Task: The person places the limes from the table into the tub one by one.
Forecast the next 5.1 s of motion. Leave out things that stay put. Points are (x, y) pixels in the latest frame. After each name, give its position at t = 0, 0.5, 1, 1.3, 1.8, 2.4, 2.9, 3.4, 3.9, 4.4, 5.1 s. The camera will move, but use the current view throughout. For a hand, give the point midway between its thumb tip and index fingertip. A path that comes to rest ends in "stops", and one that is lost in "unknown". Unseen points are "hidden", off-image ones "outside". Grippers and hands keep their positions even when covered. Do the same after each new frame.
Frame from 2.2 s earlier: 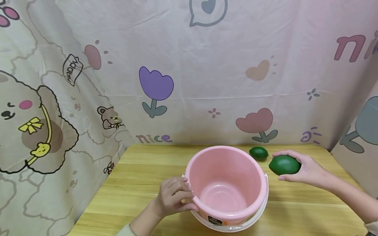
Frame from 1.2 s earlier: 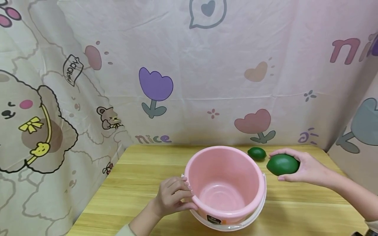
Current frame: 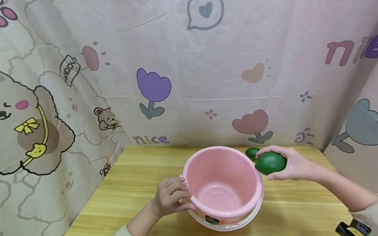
green lime: (271, 163) (266, 161) (257, 161) (254, 160) (246, 160) (237, 160) (227, 163) (221, 165) (230, 183) stops
right hand: (261, 168) (256, 165) (249, 165) (244, 165) (235, 165) (224, 165) (216, 169) (210, 172) (212, 166) (213, 164) (218, 162)

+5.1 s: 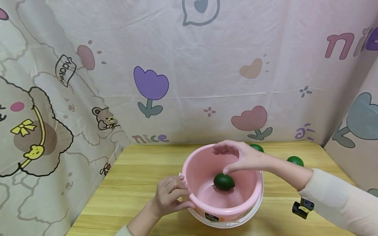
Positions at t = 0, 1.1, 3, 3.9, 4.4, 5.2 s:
right hand: (216, 160) (229, 158) (256, 154) (264, 151) (269, 146) (273, 142)

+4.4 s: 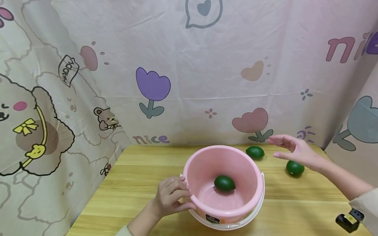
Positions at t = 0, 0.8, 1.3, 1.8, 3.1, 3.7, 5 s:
right hand: (270, 148) (274, 144) (276, 141) (279, 139) (283, 143) (288, 147) (288, 155)

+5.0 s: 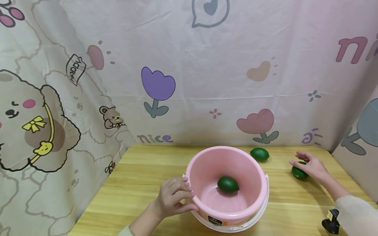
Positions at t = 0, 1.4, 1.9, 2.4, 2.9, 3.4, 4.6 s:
green lime: (301, 170) (301, 170) (302, 170) (303, 170) (305, 169) (307, 168) (310, 165)
right hand: (294, 157) (295, 168) (297, 171) (297, 171) (299, 169) (301, 168) (303, 164)

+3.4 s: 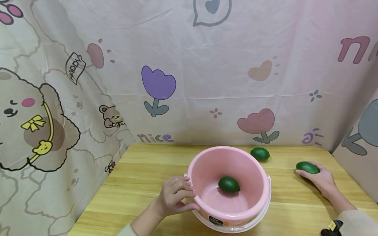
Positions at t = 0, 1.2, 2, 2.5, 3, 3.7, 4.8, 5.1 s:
green lime: (308, 168) (311, 165) (307, 161) (308, 160) (306, 158) (305, 157) (302, 155) (300, 155)
right hand: (302, 168) (303, 165) (300, 162) (300, 160) (299, 158) (297, 157) (294, 155) (292, 155)

